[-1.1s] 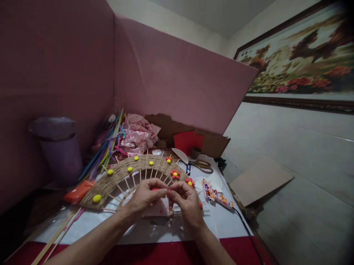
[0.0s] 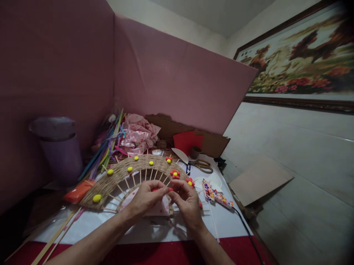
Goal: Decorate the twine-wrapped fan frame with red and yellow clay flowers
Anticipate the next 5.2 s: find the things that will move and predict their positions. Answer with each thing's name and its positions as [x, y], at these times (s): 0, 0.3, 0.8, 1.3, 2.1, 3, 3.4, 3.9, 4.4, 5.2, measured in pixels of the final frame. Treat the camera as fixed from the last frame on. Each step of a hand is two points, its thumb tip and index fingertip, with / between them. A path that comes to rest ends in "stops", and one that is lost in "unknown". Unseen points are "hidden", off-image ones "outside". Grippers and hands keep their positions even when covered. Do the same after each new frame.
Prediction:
red clay lump: [156, 190] [156, 190] [154, 188] [155, 190] [155, 186] [164, 190] [165, 192] [166, 191] [162, 194] [159, 190]
left hand: [171, 188]/[167, 195] [171, 188]/[167, 195] [164, 188]/[165, 189] [162, 185]/[164, 186] [167, 186]/[164, 189] [166, 183]/[171, 180] [168, 187]/[173, 182] [168, 184]/[172, 182] [169, 187]/[167, 190] [171, 190]/[168, 190]
right hand: [169, 191]/[170, 188] [170, 191]/[169, 193] [171, 191]/[171, 192] [175, 185]/[174, 188] [178, 183]/[175, 184] [170, 193]/[168, 190] [168, 192]/[167, 193] [169, 193]/[166, 188] [169, 194]/[166, 196] [174, 187]/[172, 188]

